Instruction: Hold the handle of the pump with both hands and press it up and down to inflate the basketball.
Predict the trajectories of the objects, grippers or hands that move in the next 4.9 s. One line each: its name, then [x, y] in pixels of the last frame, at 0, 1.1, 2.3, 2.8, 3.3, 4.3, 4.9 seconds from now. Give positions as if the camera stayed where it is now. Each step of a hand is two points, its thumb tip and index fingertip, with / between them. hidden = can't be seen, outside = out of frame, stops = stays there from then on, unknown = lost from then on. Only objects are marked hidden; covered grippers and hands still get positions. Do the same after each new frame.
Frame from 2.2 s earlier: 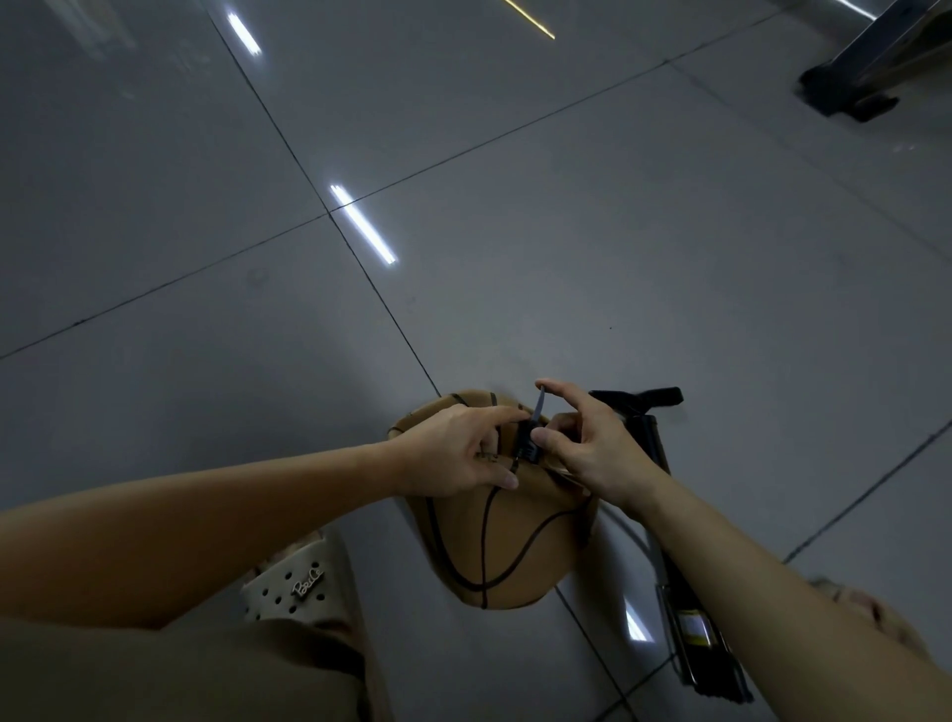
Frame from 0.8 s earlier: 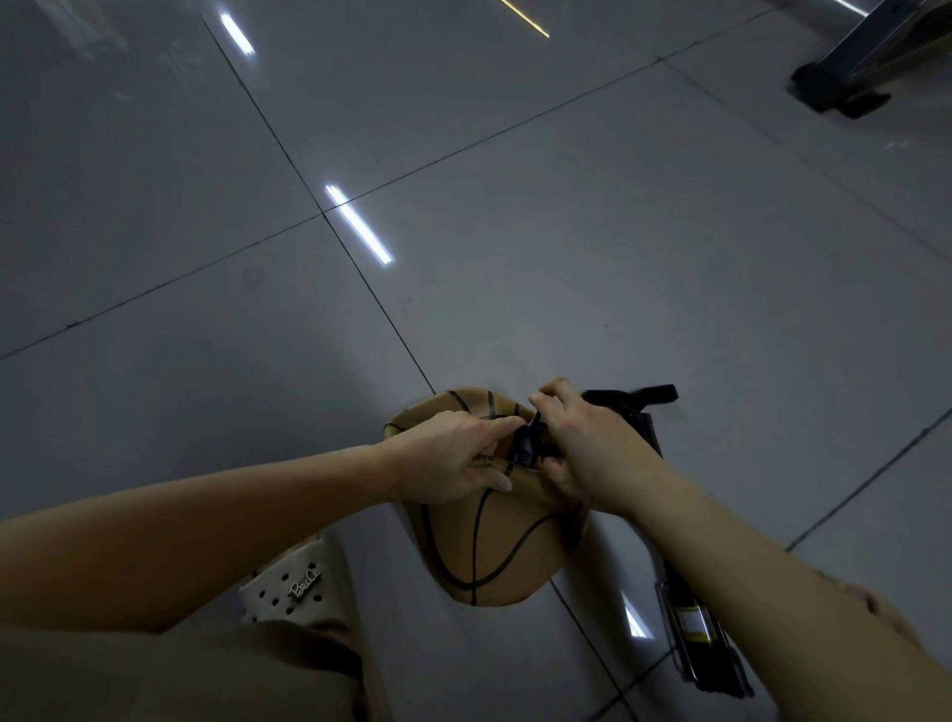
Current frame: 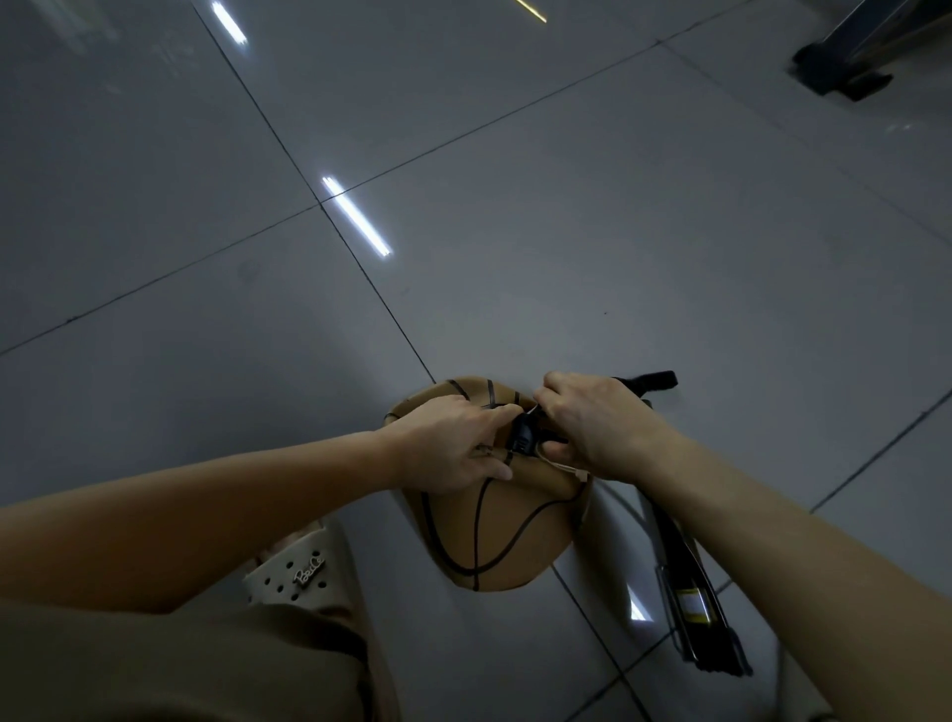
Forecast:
black hand pump with hose: [671, 543] [671, 543] [812, 718] [705, 663] [732, 685] outside outside
deflated brown basketball: [488, 497] [489, 496] [502, 604] stops
left hand: [517, 461]/[524, 402] [517, 459]/[519, 409] [916, 632]/[832, 583] outside/[815, 689] outside outside outside
right hand: [533, 437]/[538, 404] [539, 431]/[555, 423] [772, 674]/[778, 635] [684, 685]/[674, 601] [706, 715]/[696, 646] outside outside

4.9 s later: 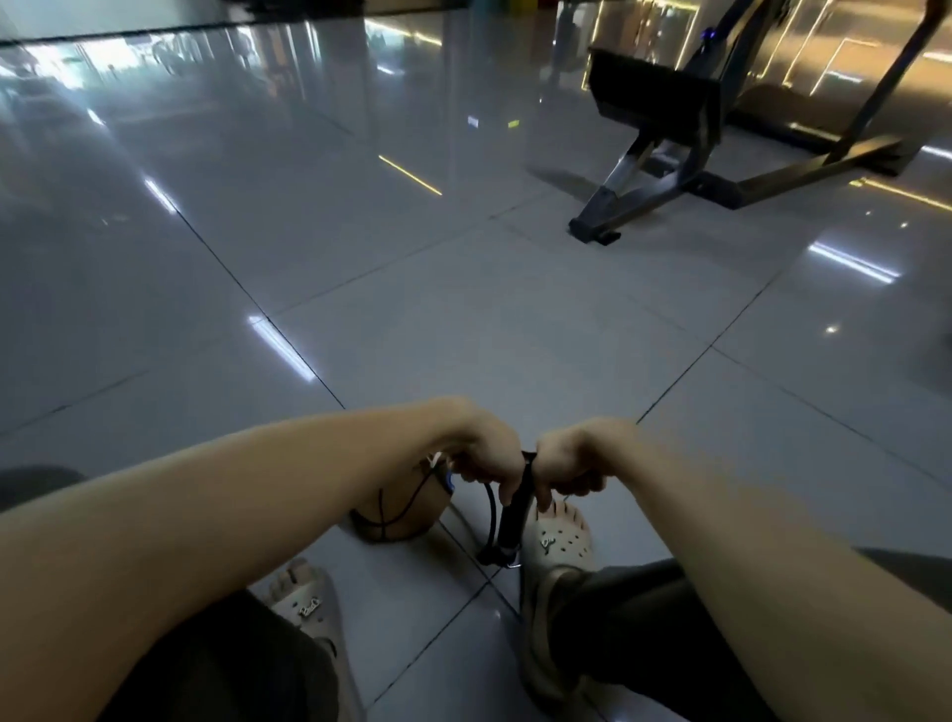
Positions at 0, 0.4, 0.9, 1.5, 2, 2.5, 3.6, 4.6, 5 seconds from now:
black hand pump with hose: [516, 509] [517, 517] [540, 489] [561, 424] [535, 510] [547, 426] [527, 464] [527, 471] [545, 461]
left hand: [501, 501]/[490, 483] [502, 493]/[491, 474] [517, 458]/[508, 441] [541, 357]/[533, 322] [522, 497]/[509, 491] [529, 361]/[522, 334] [508, 443]/[502, 425] [501, 450]/[498, 437] [522, 432]/[515, 412]
right hand: [551, 509]/[556, 495] [520, 499]/[551, 485] [569, 471]/[576, 458] [599, 363]/[608, 336] [556, 501]/[570, 499] [592, 370]/[599, 341] [561, 446]/[566, 439] [553, 452]/[558, 445] [569, 438]/[576, 430]

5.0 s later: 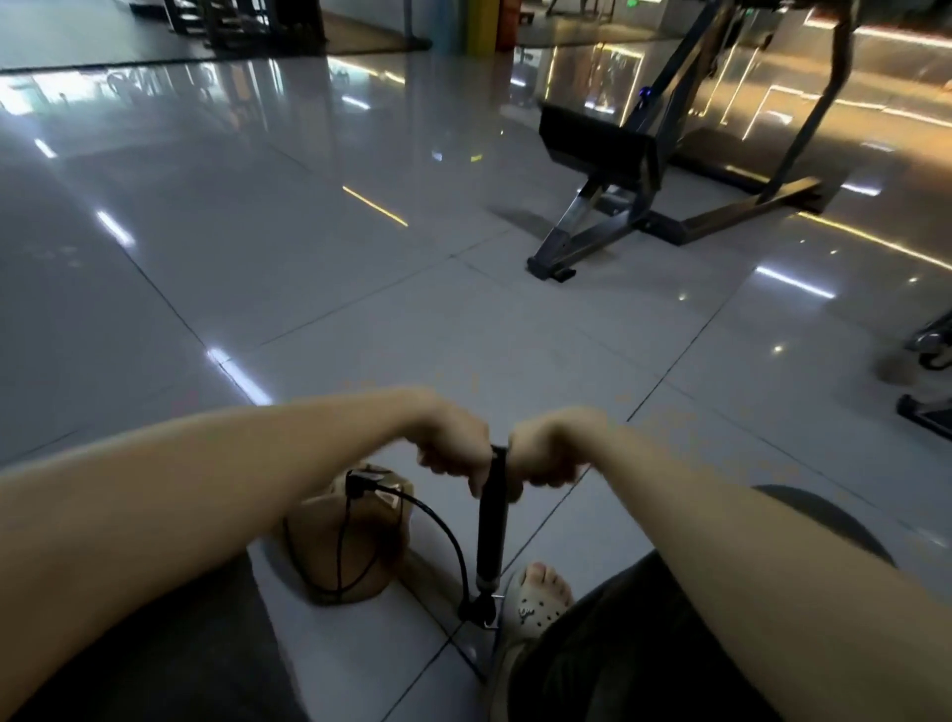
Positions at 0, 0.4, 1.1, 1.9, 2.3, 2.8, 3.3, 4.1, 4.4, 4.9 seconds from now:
black hand pump with hose: [492, 524] [493, 526] [495, 481] [506, 480] [488, 556] [495, 507] [486, 556] [486, 517] [485, 557] [488, 471]
left hand: [471, 494]/[463, 475] [463, 489]/[460, 474] [476, 410]/[473, 387] [484, 415]/[480, 395] [467, 539]/[461, 532] [481, 468]/[469, 435] [466, 537]/[460, 529] [454, 488]/[459, 468] [460, 538]/[461, 530] [462, 420]/[463, 382]
right hand: [516, 497]/[524, 489] [519, 496]/[525, 490] [537, 420]/[541, 388] [537, 424]/[544, 398] [516, 548]/[520, 543] [534, 469]/[539, 448] [516, 545]/[514, 540] [521, 496]/[521, 466] [519, 547]/[517, 538] [527, 422]/[533, 391]

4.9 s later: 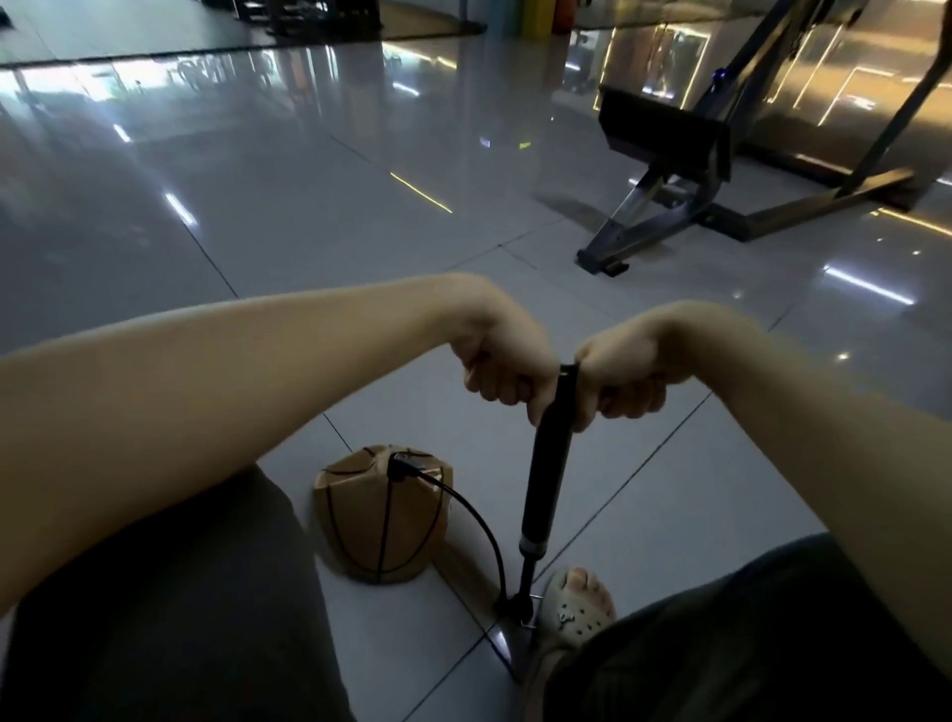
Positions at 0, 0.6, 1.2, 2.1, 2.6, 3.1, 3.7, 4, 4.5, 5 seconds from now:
black hand pump with hose: [546, 476] [532, 548] [534, 512] [546, 455] [528, 527] [543, 453] [531, 516] [534, 438] [526, 528] [532, 434]
left hand: [520, 419]/[525, 381] [505, 528]/[506, 514] [502, 481]/[510, 445] [519, 403]/[524, 364] [497, 505]/[501, 473] [518, 403]/[520, 368] [508, 487]/[506, 467] [511, 379]/[509, 354] [503, 499]/[496, 492] [506, 380]/[505, 351]
right hand: [590, 427]/[600, 395] [564, 536]/[570, 525] [566, 488]/[569, 454] [581, 410]/[590, 366] [557, 508]/[554, 491] [579, 409]/[581, 369] [560, 488]/[560, 479] [568, 381]/[572, 344] [552, 502]/[554, 497] [567, 377]/[567, 349]

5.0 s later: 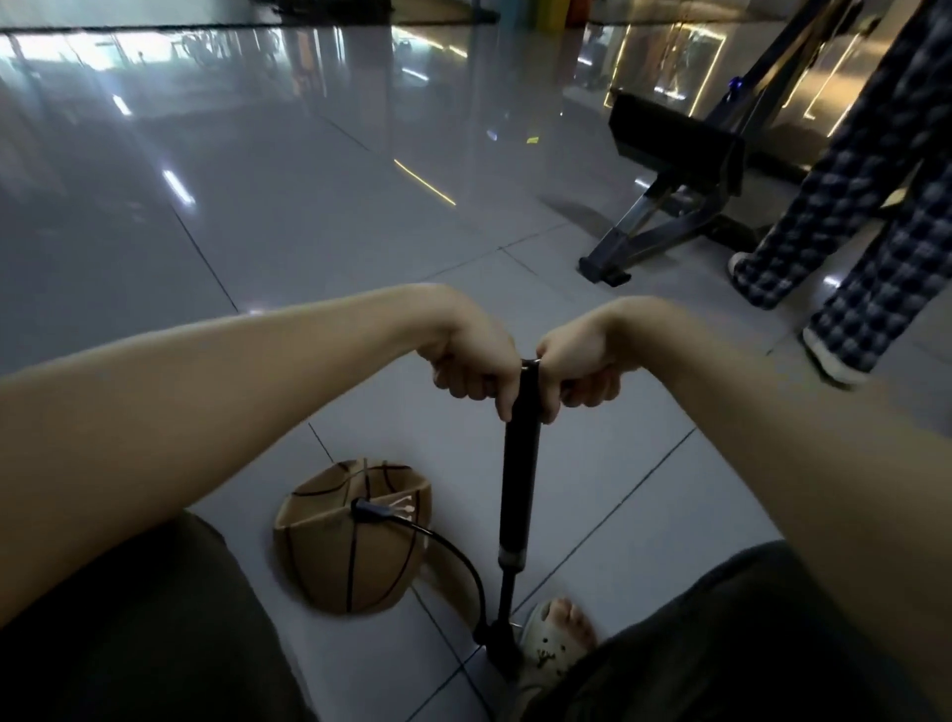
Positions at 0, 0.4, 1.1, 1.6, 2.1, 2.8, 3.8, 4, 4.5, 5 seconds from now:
black hand pump with hose: [518, 479] [510, 564] [516, 521] [512, 569] [518, 513] [518, 500] [521, 476] [516, 527] [515, 558] [513, 534]
left hand: [493, 417]/[492, 387] [486, 536]/[485, 525] [490, 478]/[491, 450] [491, 543]/[489, 518] [492, 466]/[495, 437] [498, 447]/[492, 416] [503, 403]/[497, 370] [489, 481]/[490, 452] [498, 519]/[493, 495] [490, 493]/[491, 466]
right hand: [558, 417]/[560, 389] [544, 536]/[543, 533] [560, 478]/[555, 454] [547, 541]/[547, 537] [561, 467]/[560, 435] [552, 445]/[555, 424] [555, 409]/[564, 375] [553, 485]/[553, 452] [549, 520]/[552, 502] [548, 497]/[550, 475]

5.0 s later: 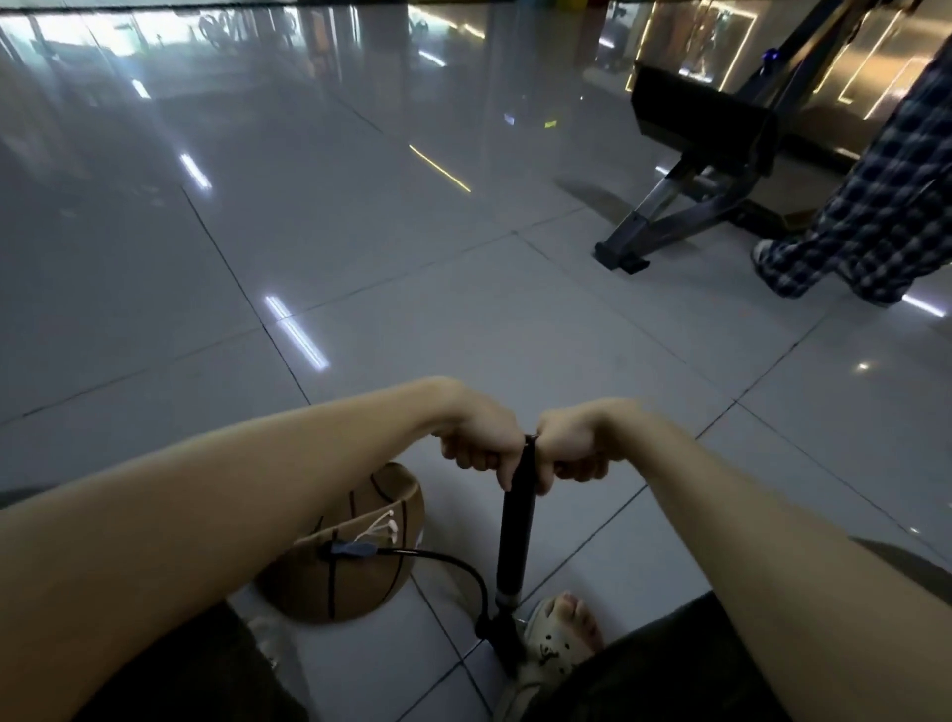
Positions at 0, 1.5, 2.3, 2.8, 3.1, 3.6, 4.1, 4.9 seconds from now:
black hand pump with hose: [516, 530] [528, 516] [519, 560] [515, 538] [512, 566] [529, 509] [515, 581] [515, 568]
left hand: [493, 485]/[494, 457] [505, 446]/[504, 420] [490, 517]/[496, 489] [491, 491]/[494, 465] [489, 534]/[486, 521] [498, 437]/[501, 410] [492, 551]/[487, 540] [496, 536]/[490, 526]
right hand: [554, 491]/[557, 468] [569, 450]/[575, 423] [562, 525]/[563, 514] [558, 496]/[557, 487] [546, 537]/[548, 533] [579, 445]/[580, 411] [554, 552]/[555, 548] [555, 541]/[557, 535]

